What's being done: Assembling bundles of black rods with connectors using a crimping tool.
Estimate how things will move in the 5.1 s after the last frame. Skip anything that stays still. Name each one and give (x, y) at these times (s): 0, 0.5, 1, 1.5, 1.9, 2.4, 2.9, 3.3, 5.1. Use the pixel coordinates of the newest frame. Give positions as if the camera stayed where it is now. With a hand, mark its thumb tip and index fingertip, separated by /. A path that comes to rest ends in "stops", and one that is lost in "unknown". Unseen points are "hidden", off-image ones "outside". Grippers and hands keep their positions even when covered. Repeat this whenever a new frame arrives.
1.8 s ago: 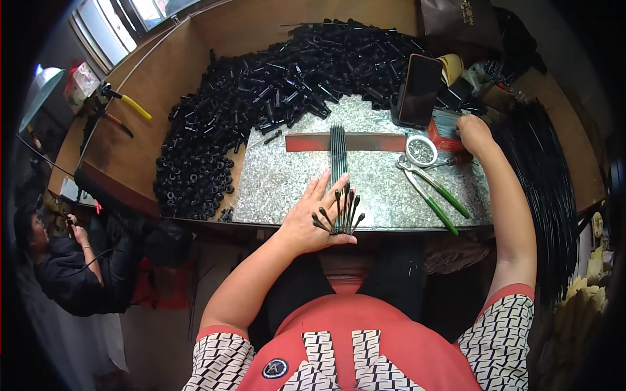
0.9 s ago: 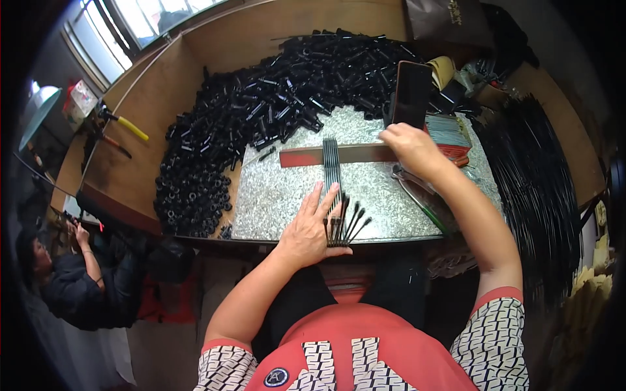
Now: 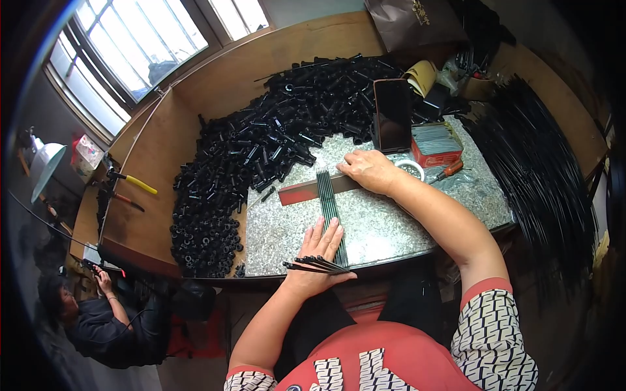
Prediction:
thin metal wire: hidden hidden hidden hidden hidden hidden (361, 152) (342, 172) (337, 173)
right hand: (351, 170)/(342, 166) (351, 165)/(350, 164) (347, 168)/(345, 167) (372, 144)/(373, 140) (449, 134)/(448, 135) (453, 139)/(451, 138) (379, 154)/(372, 151) (358, 165)/(356, 165) (349, 166)/(341, 163)

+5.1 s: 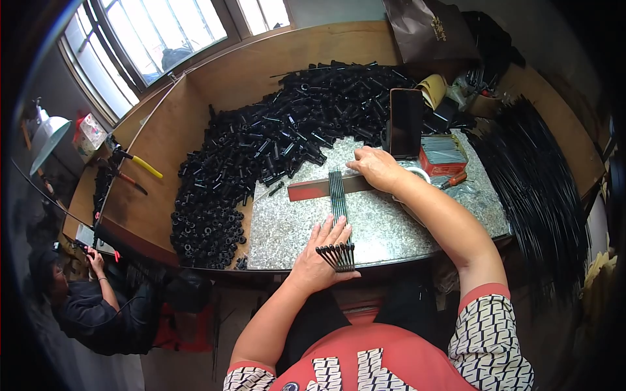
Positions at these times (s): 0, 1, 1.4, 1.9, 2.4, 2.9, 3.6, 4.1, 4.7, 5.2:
bundle of black rods: hidden (343, 222) (342, 230) (327, 251) (328, 254) (328, 255) (340, 262) (351, 262) (351, 242) (316, 257)
right hand: (358, 168)/(349, 165) (451, 148)/(451, 145) (455, 154)/(456, 150) (419, 204)/(398, 197) (403, 230)/(375, 225) (406, 229)/(382, 220) (370, 271)/(348, 246) (368, 257)/(358, 240) outside (356, 263)/(338, 262)

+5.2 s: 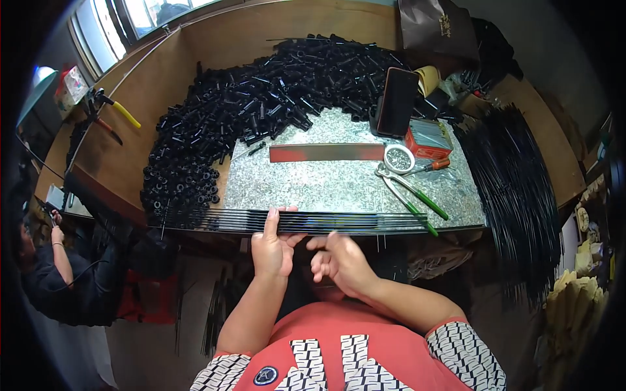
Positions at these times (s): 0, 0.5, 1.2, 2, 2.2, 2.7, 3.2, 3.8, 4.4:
bundle of black rods: (293, 222) (400, 175) (345, 224) (344, 235) (344, 237) (344, 241) (341, 243) (334, 247) (333, 248)
small black stemmed connector: hidden hidden hidden hidden hidden hidden (238, 176) (297, 185) (306, 190)
left hand: (273, 209)/(284, 207) (365, 314)/(380, 304) outside (370, 253)/(388, 227) (327, 221)/(318, 162) (228, 161)/(223, 163) (239, 176)/(236, 171) (295, 182)/(297, 168) (305, 184)/(312, 174)
right hand: (335, 231)/(316, 230) (400, 152)/(383, 168) (325, 248)/(332, 251) (342, 242)/(331, 240) (330, 228)/(327, 231) (335, 221)/(334, 232) (337, 218)/(336, 228) (327, 224)/(326, 235) (326, 224)/(325, 233)

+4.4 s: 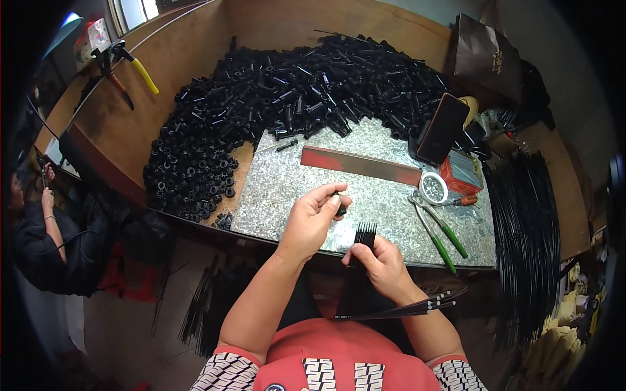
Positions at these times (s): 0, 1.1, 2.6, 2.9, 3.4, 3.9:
small black stemmed connector: (338, 204) (338, 207) (342, 209) (340, 212) stops
left hand: (340, 197)/(347, 187) (335, 203)/(341, 189) (332, 206)/(338, 190) (337, 208)/(344, 193) (337, 213)/(345, 198) (337, 213)/(345, 199)

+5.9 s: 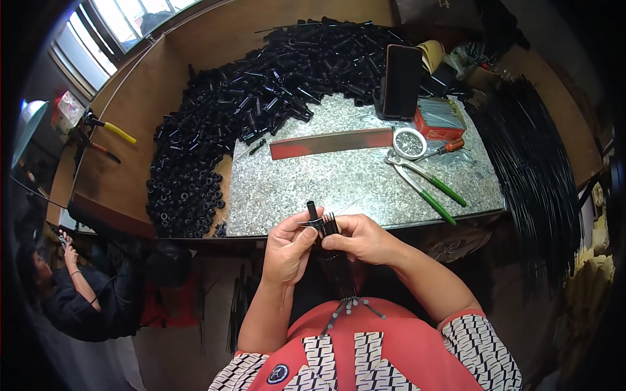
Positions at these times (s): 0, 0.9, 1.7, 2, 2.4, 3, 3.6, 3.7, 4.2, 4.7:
bundle of black rods: (337, 266) (337, 265) (340, 263) (337, 257) (331, 250) (327, 255) (338, 259) stops
small black stemmed connector: (314, 215) (314, 212) (317, 210) (325, 205) (322, 198) (320, 200) hidden hidden hidden hidden
black tubular sleeve connector: hidden hidden hidden hidden hidden (322, 110) (327, 180) (321, 185) stops
left hand: (312, 231)/(317, 210) (302, 223)/(321, 210) (307, 222)/(327, 209) (315, 214)/(336, 204) (312, 211)/(331, 200) (312, 211)/(333, 195) (320, 213)/(345, 202) (322, 214)/(343, 199) (325, 220)/(347, 209) (324, 219)/(346, 211)
right hand: (321, 241)/(331, 246) (322, 239)/(335, 248) (325, 233)/(330, 240) (333, 228)/(338, 233) (344, 146)/(348, 147) (335, 115)/(336, 112) (337, 177)/(322, 165) (330, 186)/(311, 169) (313, 191)/(314, 166) (313, 197)/(318, 173)

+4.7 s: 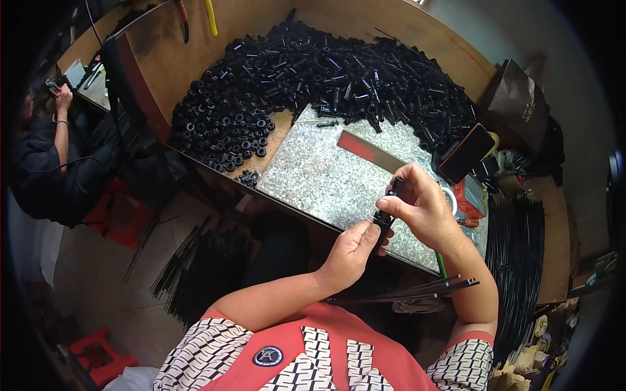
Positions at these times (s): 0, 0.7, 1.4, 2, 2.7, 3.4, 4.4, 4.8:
bundle of black rods: (367, 269) (355, 273) (348, 271) (347, 275) (350, 277) (338, 257) (285, 241) (299, 260)
black tubular sleeve connector: (389, 200) (379, 202) (363, 198) (356, 199) (353, 206) (340, 192) (282, 185) (299, 201)
left hand: (379, 227)/(391, 229) (364, 221)/(383, 229) (351, 218)/(371, 212) (346, 222)/(363, 210) (345, 233)/(365, 217) (333, 215)/(354, 198) (292, 212)/(286, 201) (314, 232)/(308, 217)
right hand: (380, 203)/(393, 186) (375, 236)/(377, 220) (359, 234)/(361, 232) (354, 237)/(355, 251) (357, 243)/(354, 257) (345, 234)/(349, 248) (295, 227)/(310, 216) (309, 240)/(327, 225)

